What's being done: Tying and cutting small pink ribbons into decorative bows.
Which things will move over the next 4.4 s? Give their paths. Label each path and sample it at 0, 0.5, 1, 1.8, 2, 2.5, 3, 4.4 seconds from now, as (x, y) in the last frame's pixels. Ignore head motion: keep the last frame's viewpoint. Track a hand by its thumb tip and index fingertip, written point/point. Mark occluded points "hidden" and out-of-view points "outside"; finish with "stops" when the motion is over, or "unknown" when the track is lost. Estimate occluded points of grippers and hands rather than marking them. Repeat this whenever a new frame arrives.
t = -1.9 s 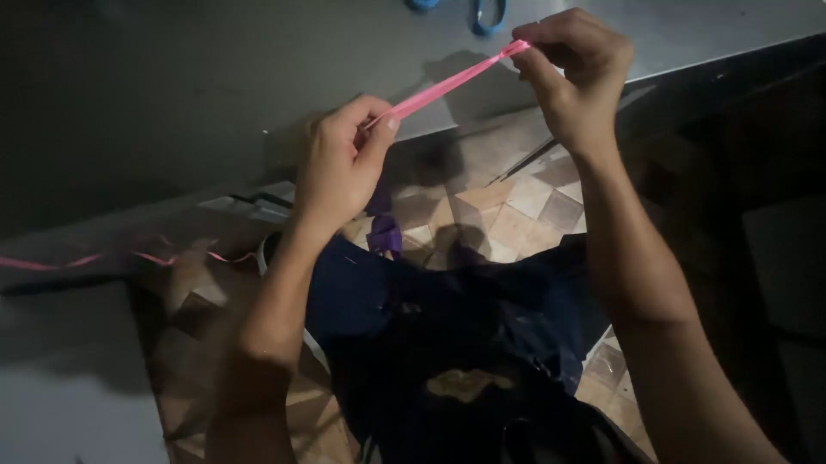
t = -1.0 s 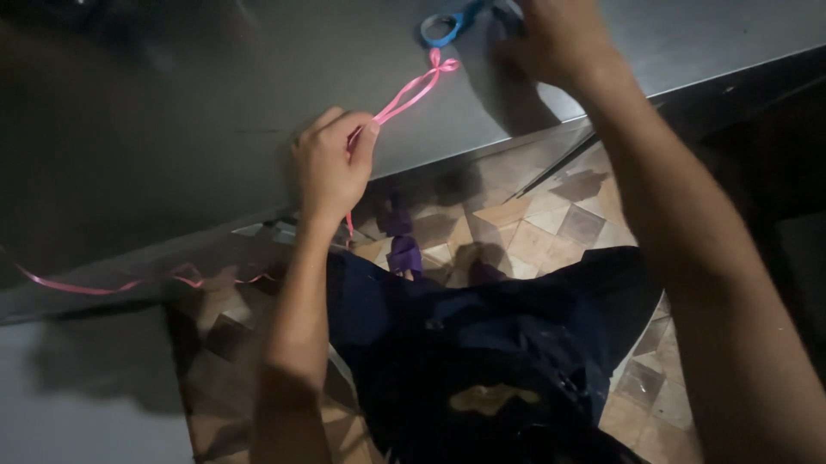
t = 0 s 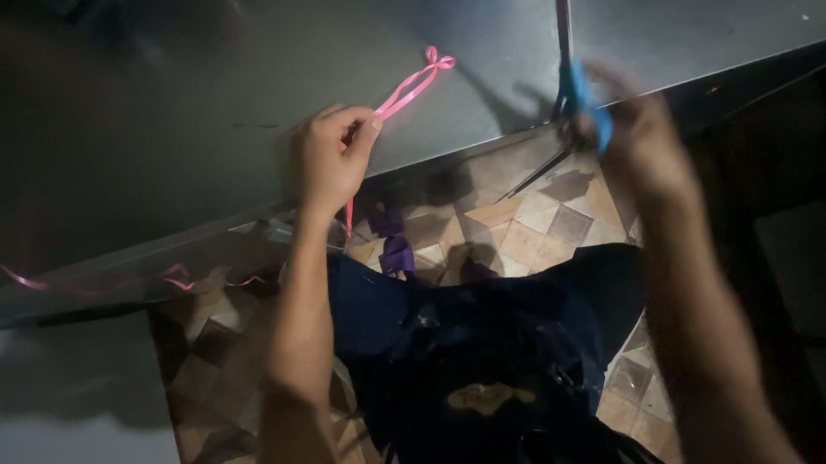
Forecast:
blue-handled scissors: (574, 90) (411, 169) (389, 158) (388, 153) (383, 156) (367, 159) (528, 37) hidden
pink ribbon bow: (425, 73) (410, 90) (405, 96) (357, 72) (360, 71) (368, 94) (356, 107) (356, 107)
long pink ribbon: (178, 280) (16, 290) (66, 305) (95, 302) (94, 304) (92, 290) (91, 306) (224, 279)
left hand: (378, 118)/(375, 117) (361, 123)/(367, 127) (352, 114)/(361, 126) (349, 121)/(358, 128) (342, 125)/(350, 132) (326, 131)/(334, 139) (396, 226)/(397, 207) (493, 236)/(498, 209)
right hand: (571, 128)/(568, 89) (414, 207)/(399, 175) (396, 192)/(377, 159) (394, 181)/(380, 156) (392, 184)/(374, 158) (378, 184)/(362, 162) (549, 55)/(550, 27) (499, 249)/(488, 241)

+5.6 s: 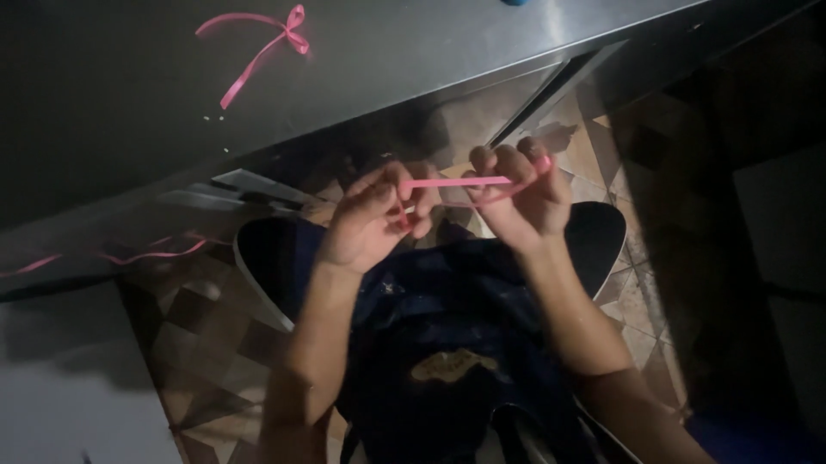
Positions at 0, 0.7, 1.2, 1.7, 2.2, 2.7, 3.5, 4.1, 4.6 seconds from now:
pink ribbon bow: (471, 183) (453, 181) (444, 194) (438, 191) (429, 190) (414, 186) (404, 186) (411, 176) (407, 165)
long pink ribbon: (148, 254) (123, 263) (128, 257) (135, 250) (139, 249) (140, 247) (145, 241) (140, 241) (131, 244)
left hand: (395, 191)/(405, 200) (439, 188)/(443, 171) (442, 192)/(445, 186) (430, 198)/(440, 194) (420, 186)/(421, 175) (411, 172)/(399, 161) (407, 180)/(398, 146) (414, 181)/(380, 133) (418, 176)/(376, 139)
right hand: (555, 163)/(541, 175) (459, 176)/(473, 150) (460, 180)/(457, 173) (451, 185)/(444, 183) (435, 196)/(432, 182) (422, 204)/(424, 190) (460, 216)/(456, 212) (456, 223)/(448, 212) (436, 217)/(441, 193)

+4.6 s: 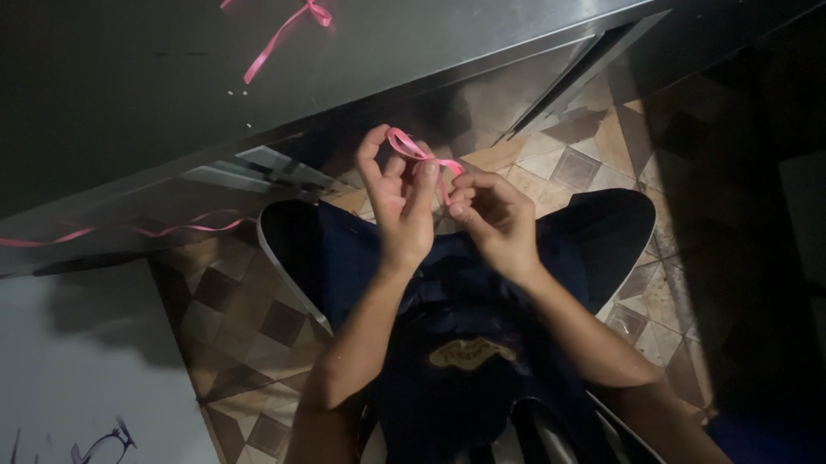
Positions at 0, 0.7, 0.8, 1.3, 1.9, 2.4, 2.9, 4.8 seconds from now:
pink ribbon bow: (423, 155) (449, 146) (456, 153) (490, 156) (499, 154) (476, 174) (472, 169) (481, 25)
long pink ribbon: (155, 233) (162, 232) (160, 231) (164, 232) (169, 234) (166, 235) (158, 240) (129, 252)
left hand: (434, 166)/(391, 128) (439, 152)/(399, 112) (447, 158)/(408, 114) (470, 169)/(440, 130) (437, 190)/(394, 183) (459, 189)/(453, 152) (452, 176)/(461, 161) (371, 87)/(370, 92)
right hand: (453, 208)/(459, 183) (466, 223)/(484, 187) (478, 202)/(488, 153) (482, 165)/(480, 153) (498, 164)/(496, 154) (476, 184)/(472, 169) (487, 165)/(482, 150) outside

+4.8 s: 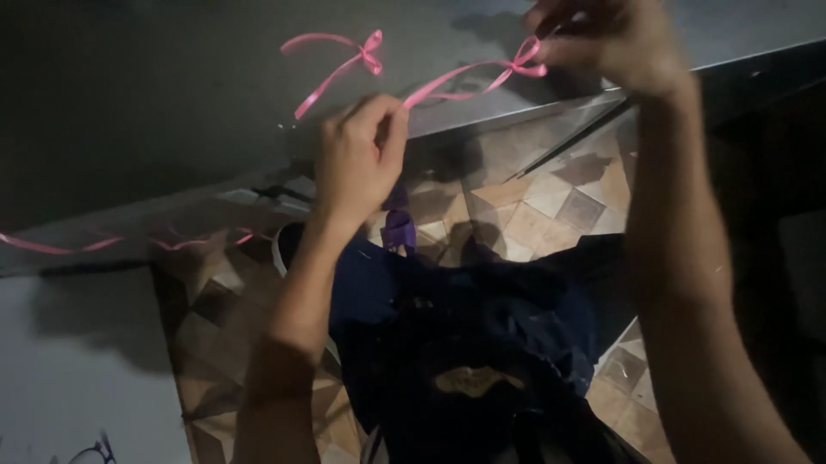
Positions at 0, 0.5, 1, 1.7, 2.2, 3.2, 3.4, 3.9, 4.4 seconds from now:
blue-handled scissors: hidden outside (484, 181) (441, 136) (426, 101) outside outside (613, 19) (613, 19)
pink ribbon bow: (506, 67) (502, 59) (510, 58) (484, 92) (451, 39) outside outside stops
long pink ribbon: (168, 245) (168, 238) (100, 245) (52, 247) (16, 238) (389, 101) (372, 97) (505, 203) (490, 213)
left hand: (405, 112)/(403, 118) (391, 95)/(388, 98) (407, 91)/(410, 98) (389, 78)/(392, 96) (379, 48)/(386, 63) outside outside (505, 235)/(505, 221) (476, 218)/(480, 215)
right hand: (551, 28)/(549, 19) (615, 34)/outside (469, 219)/(454, 170) (433, 168)/(425, 123) (435, 140)/(423, 100) (512, 5)/outside outside (487, 244)/(477, 239) (601, 189)/(626, 150)

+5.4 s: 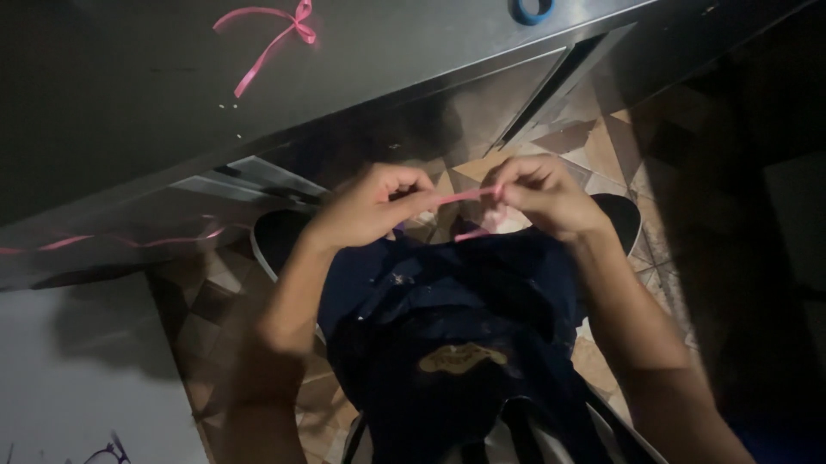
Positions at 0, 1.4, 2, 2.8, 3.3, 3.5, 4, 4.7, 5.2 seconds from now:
long pink ribbon: (471, 195) (462, 213) (455, 205) (441, 205) (439, 210) (445, 225) (442, 197) (431, 186) (426, 178)
left hand: (436, 199)/(436, 209) (457, 217)/(459, 209) (452, 209)/(456, 195) (433, 195)/(424, 180) (434, 183)/(406, 190) (436, 181)/(409, 172) (448, 204)/(444, 183) (432, 185)/(438, 187) (419, 175)/(423, 170)
right hand: (496, 200)/(490, 204) (473, 219)/(468, 208) (464, 207)/(459, 197) (450, 218)/(446, 205) (441, 261)/(443, 255) (455, 258)/(457, 220) (451, 212)/(450, 200) (443, 213)/(455, 178) (448, 223)/(461, 180)

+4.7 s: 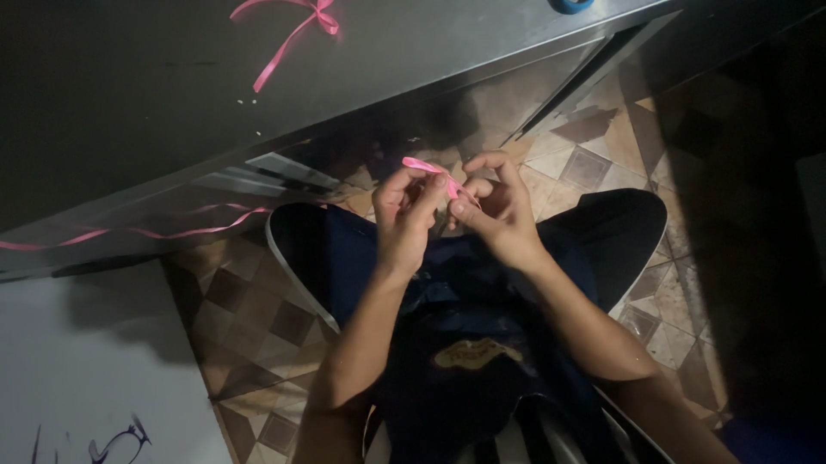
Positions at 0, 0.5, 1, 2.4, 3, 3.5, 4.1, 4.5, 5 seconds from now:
long pink ribbon: (441, 178) (436, 169) (443, 168) (485, 169) (507, 158) (482, 170) (472, 180) stops
left hand: (442, 176)/(448, 178) (429, 166)/(433, 161) (435, 165)/(441, 160) (467, 184)/(471, 185) (449, 215)/(448, 209) (462, 204)/(447, 171) (449, 186)/(454, 178) (461, 189)/(452, 158) (464, 191)/(447, 154)
right hand: (454, 205)/(467, 169) (459, 215)/(473, 171) (459, 238)/(475, 200) (479, 172)/(475, 168) (516, 156)/(509, 156) (491, 170)/(486, 169) (502, 174)/(494, 190) (470, 186)/(467, 179) (481, 180)/(477, 180)

